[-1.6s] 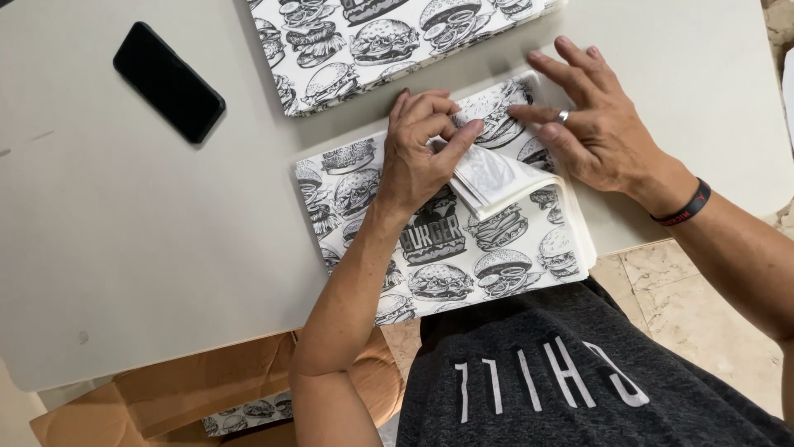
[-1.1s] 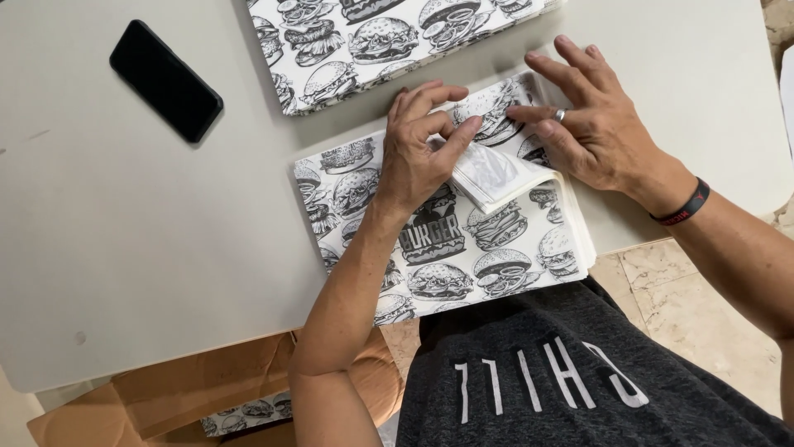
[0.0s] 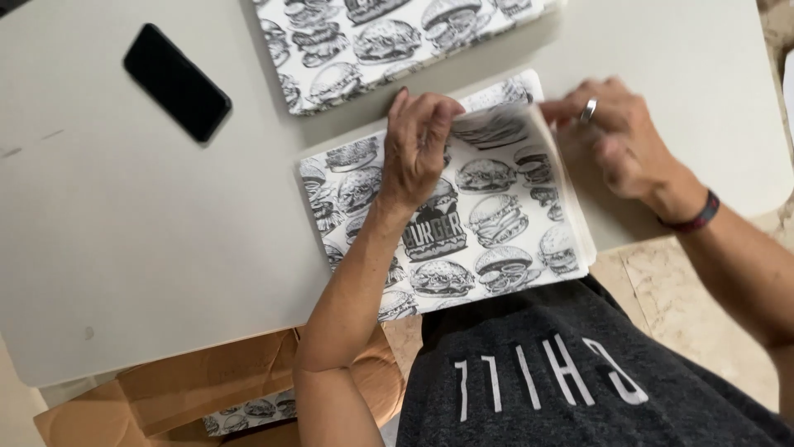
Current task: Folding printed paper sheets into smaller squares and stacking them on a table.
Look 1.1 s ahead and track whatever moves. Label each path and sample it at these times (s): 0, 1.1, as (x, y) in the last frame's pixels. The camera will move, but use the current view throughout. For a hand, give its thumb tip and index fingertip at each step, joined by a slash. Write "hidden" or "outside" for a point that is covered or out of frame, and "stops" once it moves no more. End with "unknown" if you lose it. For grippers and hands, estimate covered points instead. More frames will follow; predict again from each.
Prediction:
bunch of burger-print paper sheets: (439, 221) (442, 247)
left hand: (445, 118)/(460, 121) (288, 285)/(292, 273)
right hand: (593, 145)/(547, 123) (588, 177)/(595, 135)

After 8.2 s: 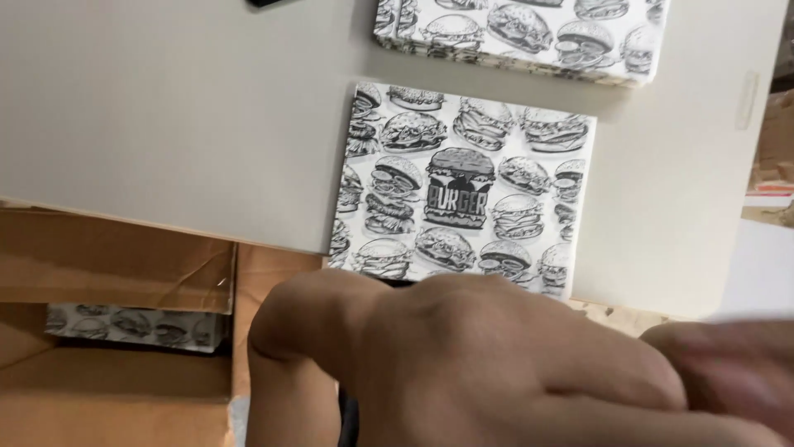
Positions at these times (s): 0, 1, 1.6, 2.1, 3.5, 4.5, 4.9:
left hand: (567, 278)/(573, 335) (460, 151)/(464, 113) (530, 125)/(533, 97) (418, 113)/(388, 58) (546, 124)/(552, 104) (561, 114)/(553, 98) (546, 113)/(543, 112)

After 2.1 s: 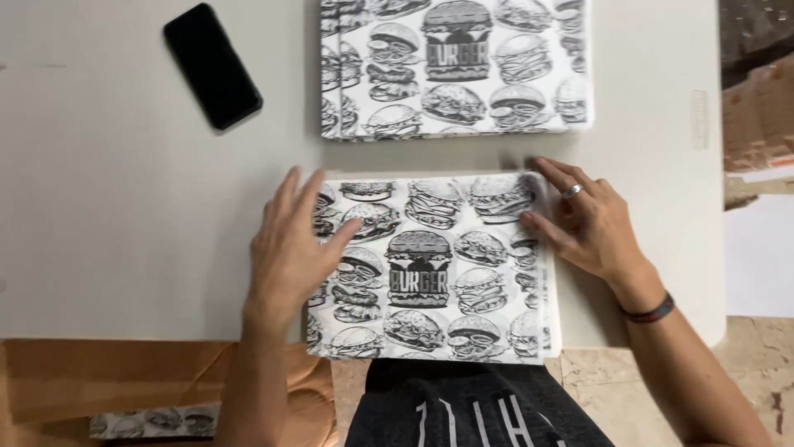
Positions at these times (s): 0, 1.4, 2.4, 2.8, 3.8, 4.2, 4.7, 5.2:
left hand: (363, 225)/(328, 176) (497, 198)/(499, 178) (506, 191)/(500, 170) (492, 192)/(491, 189) (501, 200)/(493, 188) (498, 184)/(482, 216) (498, 203)/(501, 176) (497, 201)/(500, 197)
right hand: (525, 215)/(535, 164) (547, 210)/(556, 178) (530, 228)/(531, 192) (588, 217)/(564, 178) (557, 215)/(530, 189) (561, 209)/(537, 189) (579, 209)/(555, 181) (589, 218)/(548, 196)

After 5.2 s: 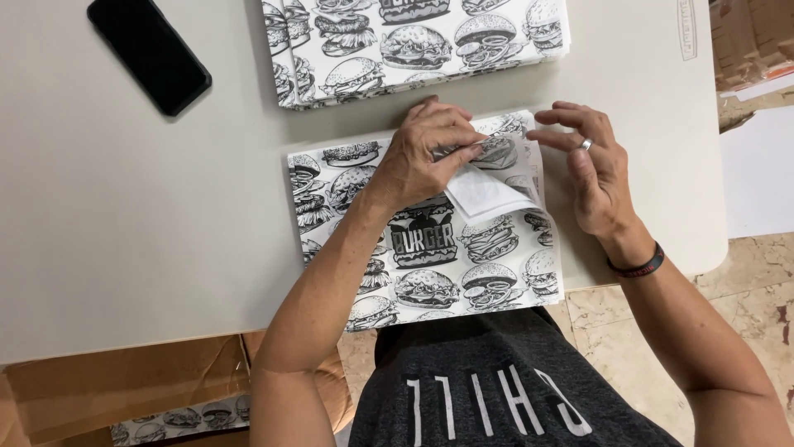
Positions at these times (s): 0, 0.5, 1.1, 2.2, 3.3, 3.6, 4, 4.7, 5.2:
left hand: (477, 150)/(480, 146) (464, 130)/(469, 155) (484, 152)/(468, 148) (483, 149)/(467, 145) (470, 156)/(457, 169) (453, 153)/(445, 172) (485, 154)/(451, 165) (474, 154)/(454, 161) (466, 145)/(448, 168)
right hand: (576, 151)/(530, 135) (557, 180)/(509, 174) (536, 161)/(510, 131) (541, 157)/(511, 132) (543, 149)/(522, 129) (544, 151)/(521, 131) (540, 162)/(510, 135) (541, 159)/(507, 139) (551, 151)/(521, 130)

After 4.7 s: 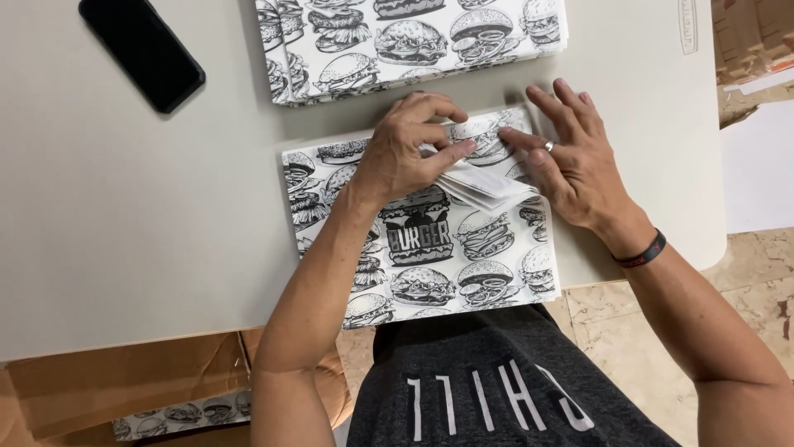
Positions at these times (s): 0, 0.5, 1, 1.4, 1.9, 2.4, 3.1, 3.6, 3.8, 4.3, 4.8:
left hand: (469, 152)/(449, 159) (460, 143)/(443, 166) (453, 138)/(441, 160) (465, 149)/(447, 146) (463, 143)/(449, 158) (467, 150)/(459, 132) (475, 154)/(479, 144) (466, 146)/(471, 149) (477, 159)/(481, 144) (472, 149)/(459, 165) (467, 158)/(456, 160)
right hand: (536, 157)/(502, 136) (546, 148)/(516, 128) (556, 144)/(523, 125) (546, 155)/(512, 131) (540, 154)/(507, 135) (509, 151)/(518, 150) (501, 155)/(519, 161) (505, 154)/(511, 158) (503, 153)/(512, 160) (508, 151)/(513, 155) (526, 145)/(524, 154)

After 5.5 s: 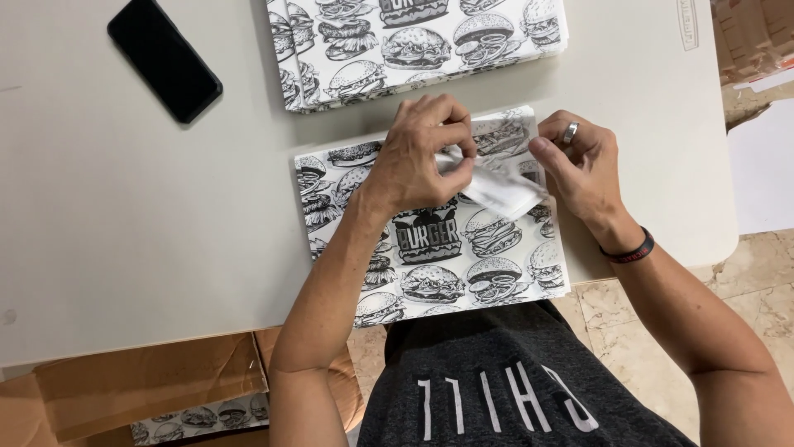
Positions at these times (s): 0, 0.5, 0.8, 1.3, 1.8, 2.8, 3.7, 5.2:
left hand: (469, 157)/(466, 159) (478, 151)/(481, 139) (472, 160)/(465, 159) (472, 146)/(480, 146) (478, 146)/(484, 130) (474, 163)/(459, 160) (473, 159)/(459, 154) (472, 146)/(449, 157)
right hand: (526, 147)/(528, 154) (512, 151)/(519, 154) (517, 150)/(524, 153) (521, 141)/(526, 149) (525, 150)/(524, 153) (518, 153)/(501, 127) (532, 145)/(511, 119) (527, 122)/(510, 103)

